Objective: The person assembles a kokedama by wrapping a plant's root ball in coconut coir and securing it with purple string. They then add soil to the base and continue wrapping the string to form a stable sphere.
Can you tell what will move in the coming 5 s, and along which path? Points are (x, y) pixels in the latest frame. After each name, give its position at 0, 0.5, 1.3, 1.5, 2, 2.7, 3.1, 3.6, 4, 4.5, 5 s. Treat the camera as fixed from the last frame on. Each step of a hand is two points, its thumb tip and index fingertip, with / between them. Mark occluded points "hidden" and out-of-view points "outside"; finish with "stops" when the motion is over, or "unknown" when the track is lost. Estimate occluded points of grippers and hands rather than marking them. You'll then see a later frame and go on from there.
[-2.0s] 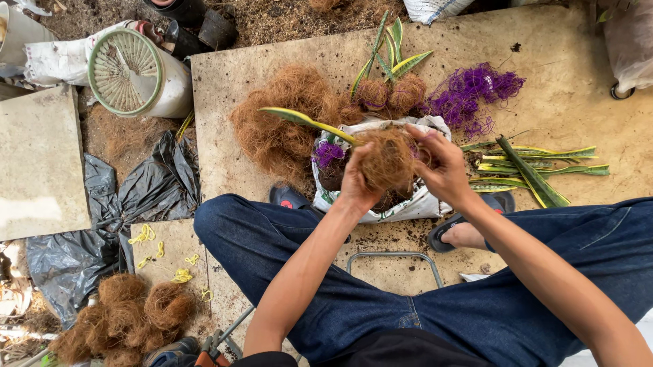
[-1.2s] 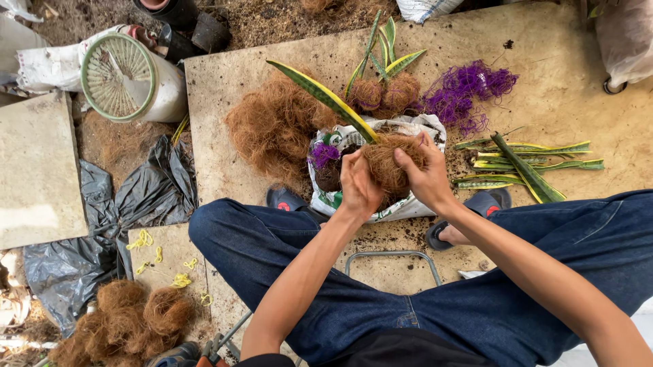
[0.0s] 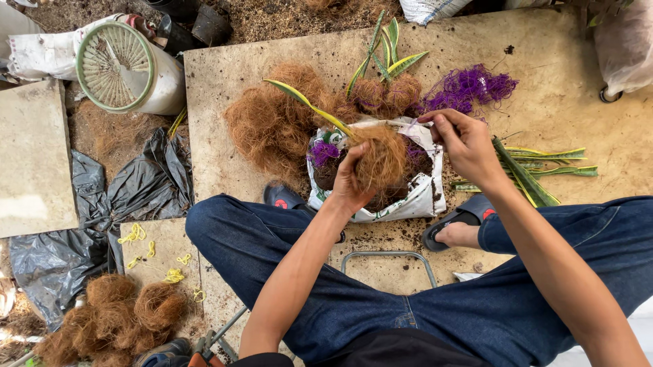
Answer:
coir-wrapped snake plant ball: (377, 157) (392, 165) (389, 168) (393, 164) (394, 168) (393, 161) (395, 158) (399, 162) (400, 162) (390, 161) (379, 163)
strand of purple string: (411, 138) (424, 153) (407, 148) (407, 179) (398, 164) (416, 151) (429, 151) (410, 172) (402, 163) (404, 160) (400, 157)
left hand: (363, 147)/(379, 142) (387, 151)/(392, 148) (391, 152)/(366, 152) (393, 154)/(374, 148) (395, 156)/(378, 147) (382, 158)/(382, 139) (392, 154)/(370, 138) (368, 147)/(386, 140) (404, 175)/(378, 143) (385, 163)/(389, 137) (352, 167)/(385, 150)
right hand: (436, 119)/(421, 121) (434, 131)/(429, 138) (427, 167)/(416, 136) (426, 181)/(410, 175) (407, 172)/(401, 161) (443, 157)/(440, 142) (443, 163)/(442, 153) (416, 168)/(413, 157) (408, 157)/(412, 146) (435, 162)/(435, 148) (456, 135)/(456, 129)

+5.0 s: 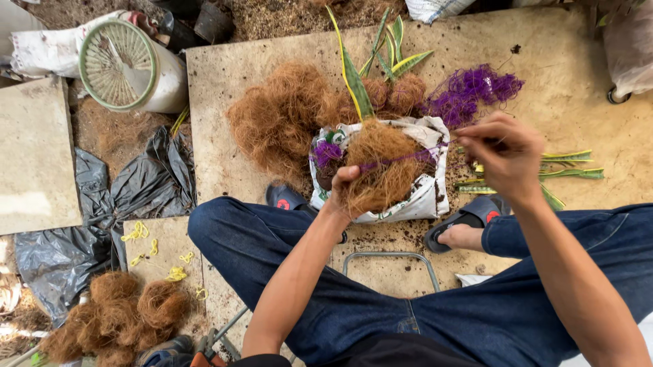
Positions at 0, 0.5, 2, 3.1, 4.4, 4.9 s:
coir-wrapped snake plant ball: (382, 163) (386, 151) (401, 160) (390, 165) (402, 161) (395, 167)
strand of purple string: (403, 158) (386, 139) hidden (388, 161) (420, 153) (417, 154)
left hand: (355, 167)/(389, 150) (370, 153)/(385, 132) (405, 172)/(404, 143) (368, 163)/(391, 152) (396, 164)/(389, 132) (402, 155)/(398, 143)
right hand: (460, 136)/(461, 130) (407, 159)/(402, 141) (416, 176)/(423, 162) (411, 157)/(410, 150) (430, 147)/(434, 149) (432, 145)/(441, 155)

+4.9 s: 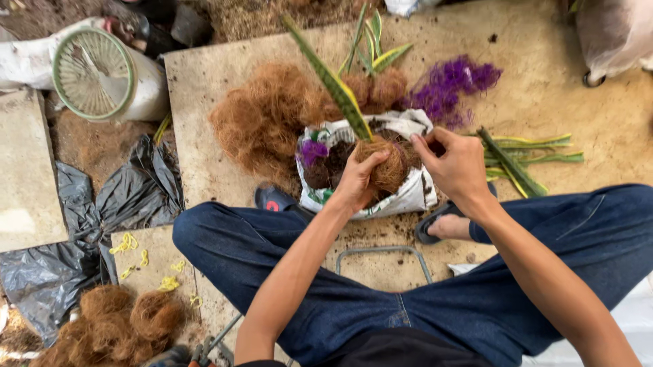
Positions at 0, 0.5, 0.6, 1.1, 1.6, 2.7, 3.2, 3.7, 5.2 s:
coir-wrapped snake plant ball: (382, 163) (382, 149) (378, 147) (375, 140) (366, 135) (344, 114) (355, 113) (371, 137) (382, 144)
strand of purple string: (402, 149) (404, 133) (391, 137) (384, 141) (374, 150) (351, 128) (359, 132) (354, 153) (362, 143)
left hand: (387, 151)/(383, 138) (391, 155)/(375, 123) (393, 157)/(381, 126) (378, 148)/(370, 122) (366, 136)/(354, 120) (327, 118)/(346, 105) (343, 123)/(344, 105) (344, 125)/(371, 118) (385, 143)/(370, 123)
right hand: (416, 139)/(425, 148) (412, 135)/(402, 135) (401, 139)/(394, 141) (389, 159)/(390, 149) (381, 171)/(375, 167) (381, 173)/(375, 172) (376, 186)/(373, 183) (411, 135)/(406, 143) (394, 155)/(399, 150)

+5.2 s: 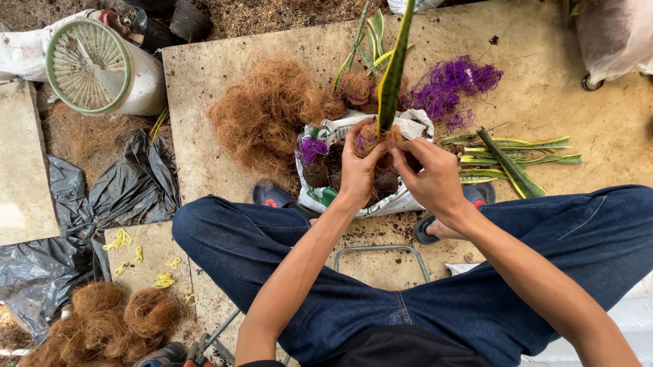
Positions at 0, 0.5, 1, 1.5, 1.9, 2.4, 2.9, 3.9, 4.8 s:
coir-wrapped snake plant ball: (382, 143) (384, 136) (354, 128) (359, 129) (354, 132) (355, 136) (365, 136) (403, 162) (415, 151)
strand of purple string: (362, 142) (393, 133) (363, 130) (370, 122) (355, 127) (358, 134) (376, 134) (393, 162) (412, 143)
left hand: (385, 142)/(370, 122) (382, 145)/(370, 119) (343, 123)/(358, 110) (331, 120)/(365, 108) (319, 120)/(366, 112) (322, 123)/(372, 119) (337, 126)/(361, 119) (409, 168)/(401, 141) (370, 133)/(368, 135)
right hand: (395, 154)/(399, 150) (401, 148)/(404, 145) (392, 168)/(387, 171) (391, 162)/(393, 172) (410, 144)/(409, 161) (425, 127)/(418, 136) (383, 177)/(387, 152) (417, 136)/(405, 148) (432, 123)/(419, 130)

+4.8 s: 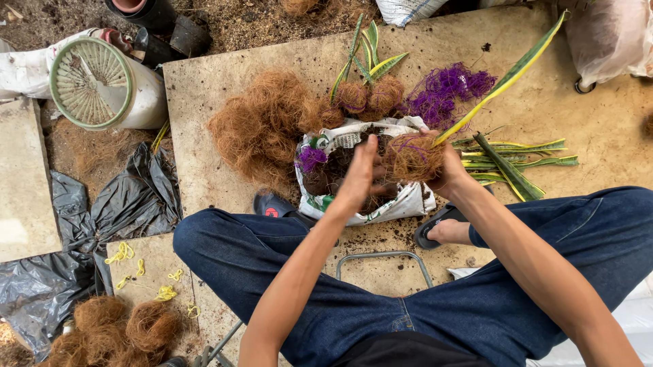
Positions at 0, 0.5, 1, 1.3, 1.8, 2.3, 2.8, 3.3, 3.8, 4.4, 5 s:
coir-wrapped snake plant ball: (413, 157) (393, 173) (371, 152) (352, 112) stops
strand of purple string: (410, 150) (385, 181) (365, 144) (354, 122) (346, 125) (344, 122) stops
left hand: (368, 141)/(366, 143) (375, 155)/(386, 161) (353, 143)/(351, 143) (349, 124)/(338, 115) (351, 127)/(348, 114) (360, 126)/(348, 108) (360, 166)/(358, 153) (352, 187)/(352, 169) (348, 186)/(335, 178) (354, 193)/(337, 177) (366, 184)/(357, 170)
right hand: (428, 130)/(416, 137) (414, 142)/(396, 156) (374, 132)/(371, 139) (356, 113)/(360, 105) (362, 133)/(361, 109) (387, 162)/(384, 155) (369, 189)/(376, 162) (353, 223)/(353, 175) (347, 191)/(356, 177) (378, 164)/(396, 142) (360, 164)/(389, 129)

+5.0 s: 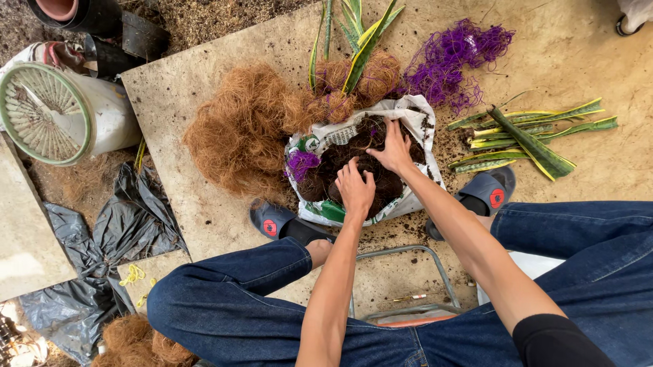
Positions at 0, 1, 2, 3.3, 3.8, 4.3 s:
handful of dark soil: (380, 155) (380, 154) (399, 143) (398, 145) (376, 153) (353, 144)
left hand: (368, 167)/(356, 152) (364, 128)/(374, 126) (396, 128)/(393, 118) (397, 107)/(391, 90) (380, 138)/(384, 142) (325, 121)/(343, 136)
right hand: (358, 146)/(386, 102) (380, 125)/(362, 140) (424, 93)/(387, 117) (425, 105)/(385, 117) (390, 116)/(371, 133) (362, 121)/(364, 116)

